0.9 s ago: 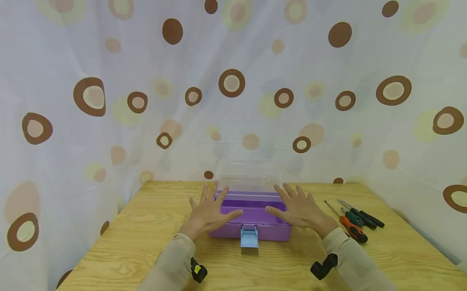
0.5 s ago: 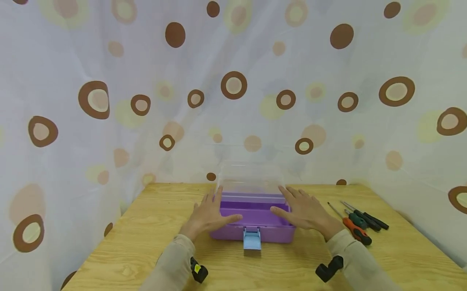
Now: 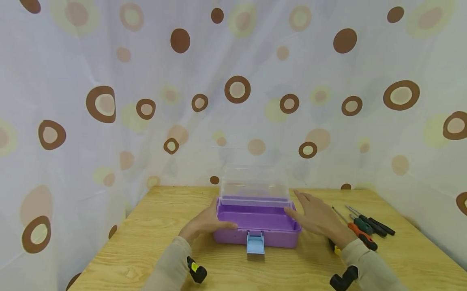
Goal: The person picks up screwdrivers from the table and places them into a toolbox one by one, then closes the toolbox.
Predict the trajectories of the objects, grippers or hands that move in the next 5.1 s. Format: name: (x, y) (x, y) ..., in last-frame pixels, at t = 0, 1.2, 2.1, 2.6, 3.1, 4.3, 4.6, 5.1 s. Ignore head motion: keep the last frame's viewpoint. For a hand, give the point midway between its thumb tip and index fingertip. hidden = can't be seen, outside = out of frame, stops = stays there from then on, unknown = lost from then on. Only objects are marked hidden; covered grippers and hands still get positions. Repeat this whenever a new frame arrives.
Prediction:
small black and yellow screwdriver: (333, 245) (333, 245) (332, 229) (333, 224) (336, 216) (333, 206) (339, 200) (330, 198)
right hand: (293, 197) (330, 237) (339, 236) (342, 233) (345, 225) (344, 208) (350, 205) (341, 202)

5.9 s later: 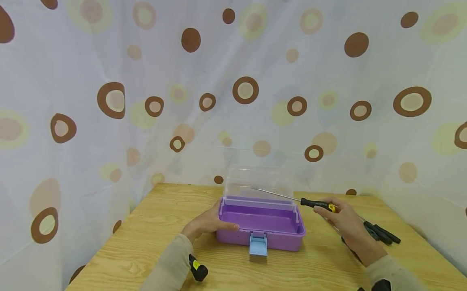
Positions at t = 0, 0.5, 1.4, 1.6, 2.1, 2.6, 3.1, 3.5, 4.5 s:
small black and yellow screwdriver: (304, 201) (285, 202) (276, 219) (275, 222) (279, 227) (283, 231) stops
right hand: (316, 203) (299, 202) (288, 212) (287, 212) (290, 207) (292, 206) (296, 205) (307, 205) (342, 216)

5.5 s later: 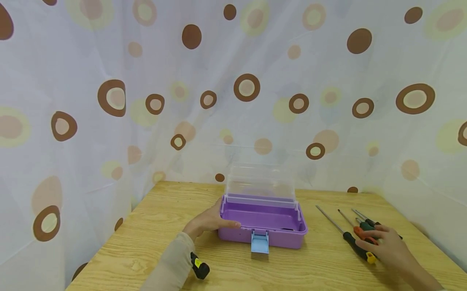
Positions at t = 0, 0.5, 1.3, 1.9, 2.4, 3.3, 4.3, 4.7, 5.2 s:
large black and yellow screwdriver: (349, 237) (349, 237) (349, 235) (352, 229) (355, 225) (356, 216) (348, 211) (337, 212) (321, 211)
right hand: (359, 233) (359, 245) (360, 244) (364, 235) (369, 226) (376, 215) (365, 211) (354, 211) (339, 205)

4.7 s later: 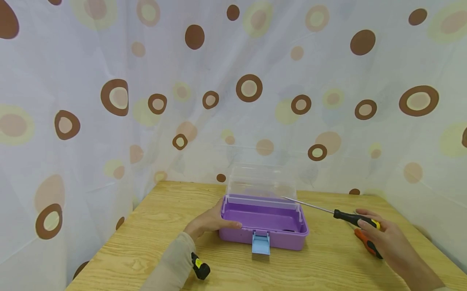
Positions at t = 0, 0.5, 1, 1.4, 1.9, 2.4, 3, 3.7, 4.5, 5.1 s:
large black and yellow screwdriver: (339, 214) (322, 212) (307, 210) (291, 212) (280, 219) (278, 220) (271, 224) (270, 216) stops
right hand: (356, 213) (340, 207) (325, 205) (308, 206) (297, 206) (293, 217) (296, 212) (299, 207) (300, 207) (310, 209)

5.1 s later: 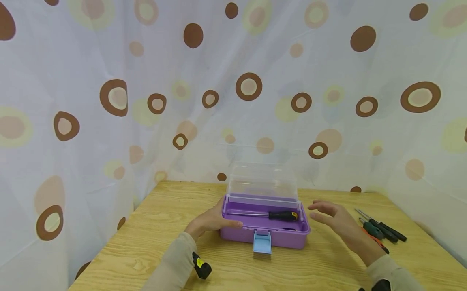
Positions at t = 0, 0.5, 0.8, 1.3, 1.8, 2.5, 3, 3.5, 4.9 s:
right hand: (311, 208) (318, 209) (324, 210) (341, 213) (357, 219) (364, 225) (368, 232) (372, 240) (376, 234)

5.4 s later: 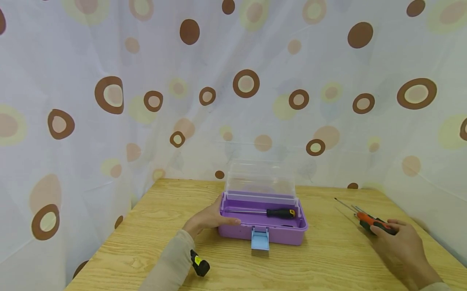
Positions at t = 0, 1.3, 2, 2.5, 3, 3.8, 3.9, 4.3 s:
orange and black screwdriver: (363, 217) (359, 207) (350, 207) (338, 204) (322, 202) (298, 199) (296, 199) (288, 201)
right hand: (380, 221) (377, 210) (370, 212) (357, 208) (341, 202) (314, 197) (313, 196) (305, 198)

